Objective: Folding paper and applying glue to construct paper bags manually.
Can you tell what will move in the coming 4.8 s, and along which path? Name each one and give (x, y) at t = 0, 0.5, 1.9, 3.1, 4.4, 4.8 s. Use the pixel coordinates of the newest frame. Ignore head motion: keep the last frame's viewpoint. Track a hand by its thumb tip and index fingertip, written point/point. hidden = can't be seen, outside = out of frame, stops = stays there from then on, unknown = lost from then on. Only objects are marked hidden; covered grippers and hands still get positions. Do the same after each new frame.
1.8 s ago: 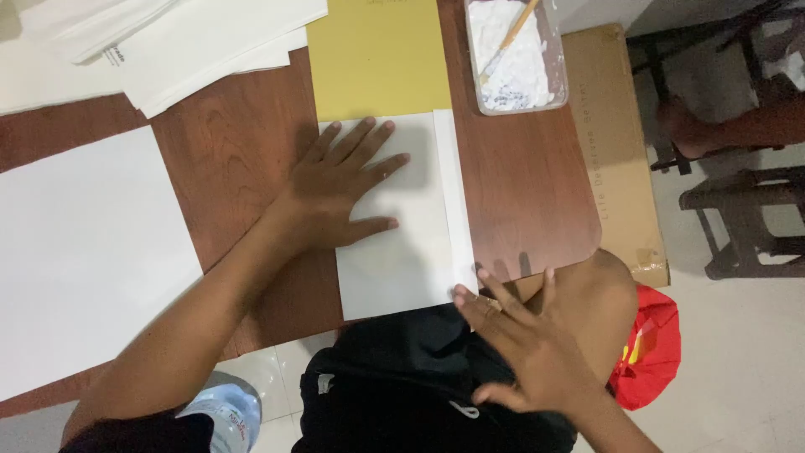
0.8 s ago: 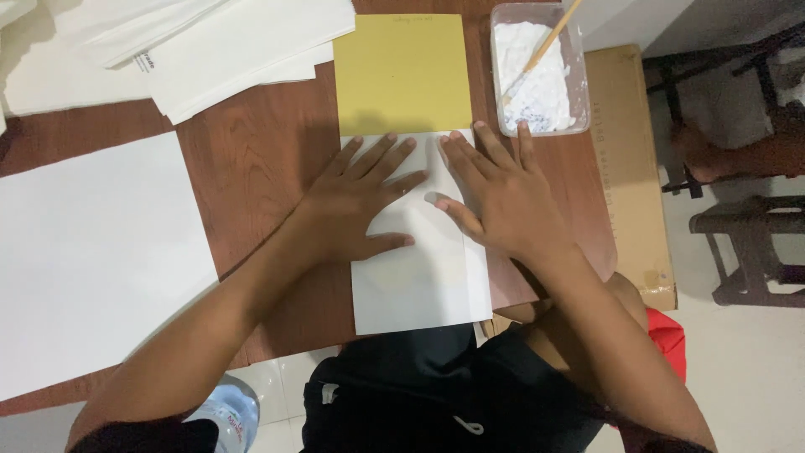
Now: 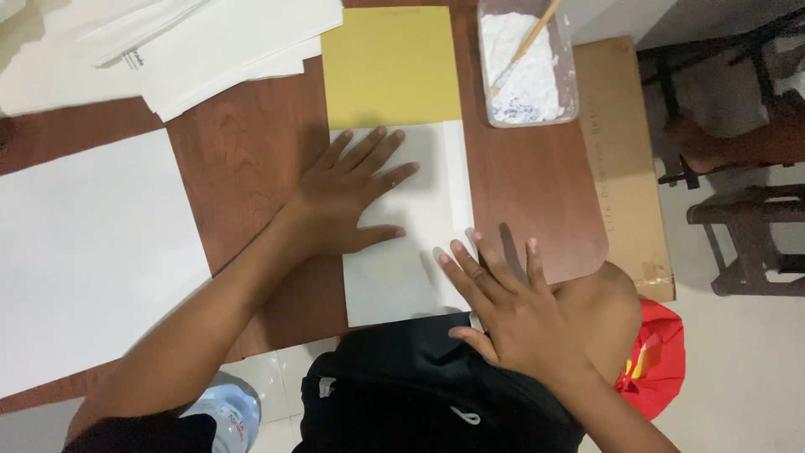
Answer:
folded white paper sheet: (404, 223) (408, 226) (392, 227) (407, 231) (381, 220) (380, 221)
yellow cardboard template: (390, 67) (394, 71) (423, 79) (439, 81) (398, 65) (394, 66)
left hand: (403, 229)/(414, 166) (402, 234)/(412, 170) (361, 305)/(390, 272) (407, 318)/(404, 265) (416, 258)/(435, 194) (414, 261)/(431, 196)
right hand: (444, 331)/(442, 257) (471, 363)/(469, 300) (492, 318)/(500, 292) (460, 296)/(450, 261) (425, 283)/(425, 221) (434, 196)/(432, 160)

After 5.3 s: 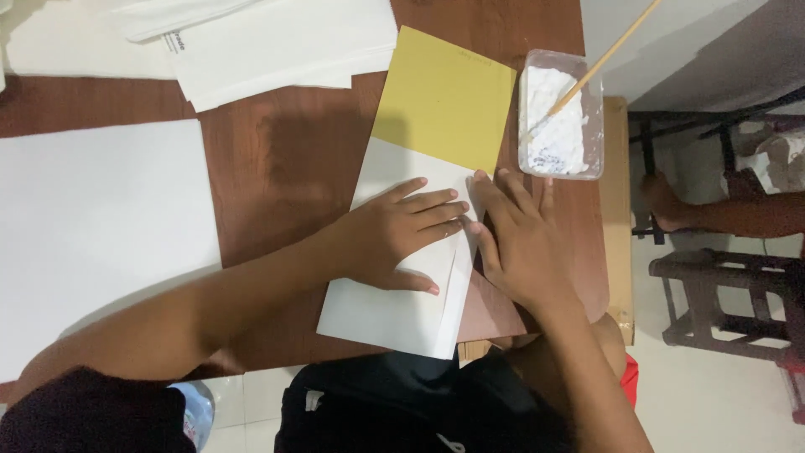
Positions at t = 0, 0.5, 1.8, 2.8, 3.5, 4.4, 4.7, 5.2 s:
folded white paper sheet: (405, 249) (410, 245) (414, 254) (420, 247) (421, 243) (420, 247) (416, 248) (422, 254)
yellow cardboard template: (445, 102) (448, 101) (447, 114) (455, 113) (456, 112) (461, 114) (454, 111) (453, 115)
left hand: (435, 295)/(461, 229) (428, 314)/(462, 227) (448, 294)/(455, 235) (388, 305)/(403, 279) (393, 319)/(419, 270) (371, 299)/(385, 297) (393, 349)/(390, 303) (411, 348)/(414, 302)
right hand: (470, 218)/(473, 187) (438, 329)/(443, 267) (466, 353)/(479, 316) (446, 350)/(451, 307) (451, 317)/(465, 285) (435, 337)/(470, 298) (458, 347)/(453, 306) (433, 346)/(443, 302)

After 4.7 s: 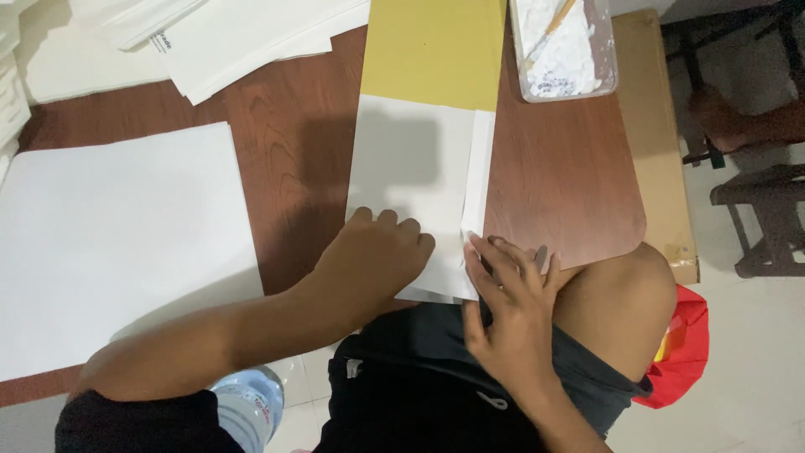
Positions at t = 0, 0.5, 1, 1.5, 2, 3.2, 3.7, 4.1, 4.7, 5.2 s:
folded white paper sheet: (418, 201) (423, 205) (422, 204) (423, 203) (434, 203) (423, 219) (425, 217) (429, 215) (439, 213) (438, 211)
yellow cardboard template: (433, 50) (431, 55) (430, 60) (429, 67) (431, 73) (425, 54) stops
wooden glue brush: (553, 24) (553, 24) (553, 24) (553, 24) hidden outside outside outside outside outside
left hand: (414, 306)/(401, 261) (428, 300)/(425, 256) (446, 258)/(443, 220) (451, 290)/(460, 219) (458, 301)/(474, 189) (439, 220)/(446, 165) (445, 217)/(451, 164) (451, 224)/(475, 184) (500, 242)/(518, 164) (509, 238)/(529, 173)
right hand: (473, 292)/(460, 251) (445, 293)/(450, 248) (487, 261)/(495, 258) (484, 277)/(483, 272) (515, 272)/(509, 273) outside outside (780, 66)/(748, 71) outside/(780, 159) (745, 146)/(709, 150)

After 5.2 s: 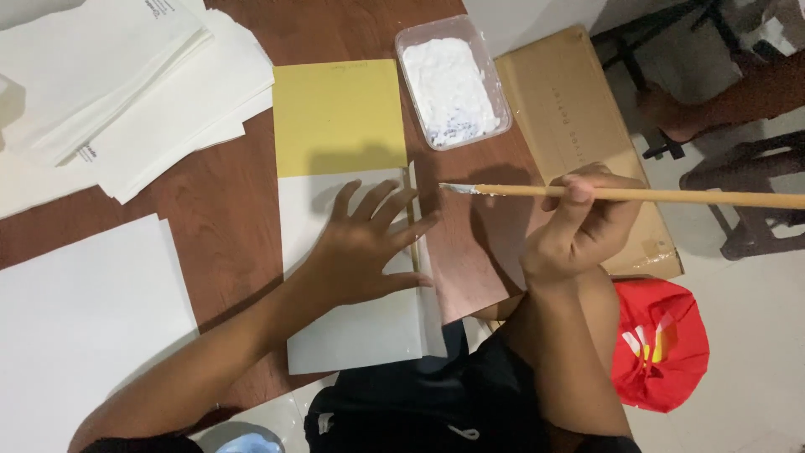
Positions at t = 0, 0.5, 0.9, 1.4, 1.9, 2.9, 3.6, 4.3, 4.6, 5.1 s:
wooden glue brush: (629, 195) (584, 180) (539, 183) (531, 187) (550, 186) (556, 118) (546, 179) (507, 308) (545, 224) (529, 156)
left hand: (432, 282)/(436, 219) (428, 289)/(423, 224) (432, 289)/(420, 227) (431, 288)/(421, 227) (432, 294)/(422, 228) (433, 293)/(420, 228) (399, 234)/(401, 204) (391, 217)/(384, 194) stops
right hand: (589, 183)/(569, 186) (543, 171)/(531, 174) (475, 168)/(476, 164) (473, 176)/(471, 176) (486, 183)/(475, 186) (505, 138)/(488, 158) (484, 179)/(476, 186) (461, 276)/(461, 265) (513, 221)/(496, 234) (479, 166)/(484, 184)

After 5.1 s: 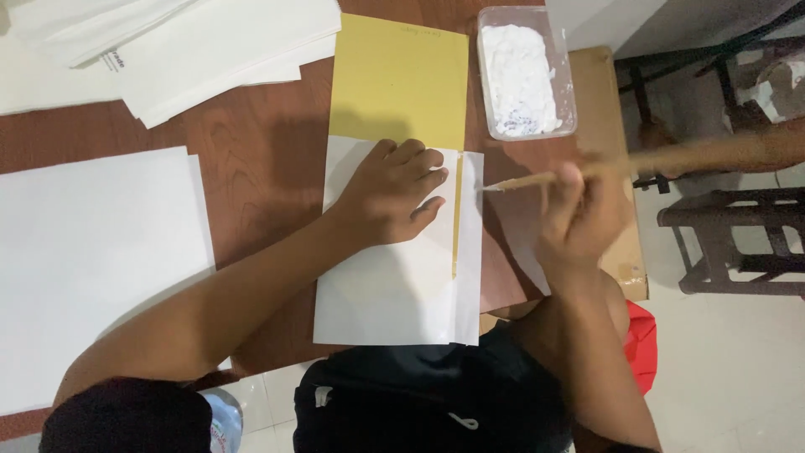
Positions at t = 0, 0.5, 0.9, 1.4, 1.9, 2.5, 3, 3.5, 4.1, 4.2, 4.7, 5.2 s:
wooden glue brush: (635, 165) (638, 270) (684, 68) (687, 111) (622, 362) (636, 306) (623, 166) (613, 357) (587, 205) (608, 208) (526, 394) (685, 286)
left hand: (440, 199)/(442, 177) (439, 200)/(440, 179) (437, 199)/(431, 185) (441, 205)/(427, 186) (438, 206)/(438, 182) stops
right hand: (573, 165)/(563, 184) (564, 244)/(540, 247) (628, 69)/(609, 78) (658, 108)/(639, 106) (560, 318)/(552, 300) (567, 292)/(545, 292) (575, 181)/(558, 203) (544, 327)/(525, 315) (558, 219)/(539, 243) (571, 223)/(551, 246) (516, 390)/(512, 382) (705, 285)/(679, 280)

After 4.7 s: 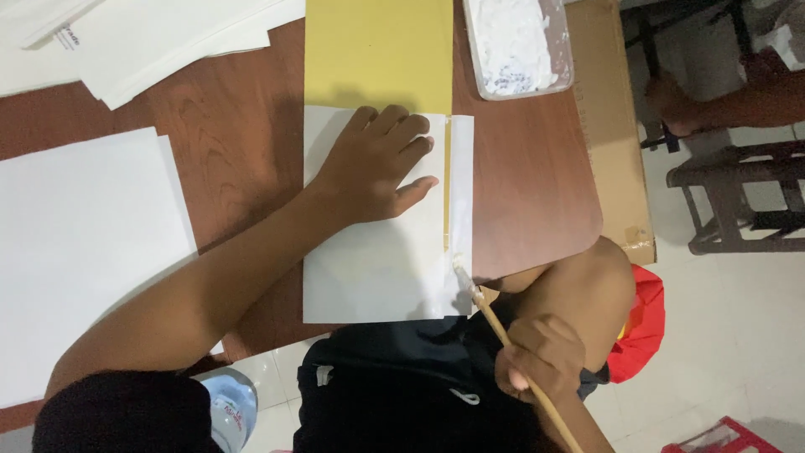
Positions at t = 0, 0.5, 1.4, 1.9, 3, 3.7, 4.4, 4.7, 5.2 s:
wooden glue brush: (522, 365) (686, 245) outside (668, 190) (625, 167) (643, 341) (600, 281) (620, 315) (592, 170)
left hand: (433, 180)/(418, 151) (433, 177)/(419, 148) (431, 176)/(417, 151) (433, 172)/(420, 142) (432, 163)/(420, 130) (429, 164)/(418, 129) (419, 162)/(418, 132) (420, 161)/(420, 130) (397, 146)/(414, 135)
right hand: (511, 361)/(508, 353) (708, 243)/(681, 239) outside/(605, 18) (663, 182)/(628, 181) (576, 190)/(562, 210) (567, 303)/(555, 293) (518, 242)/(513, 260) (535, 291)/(518, 292) (521, 169)/(507, 188)

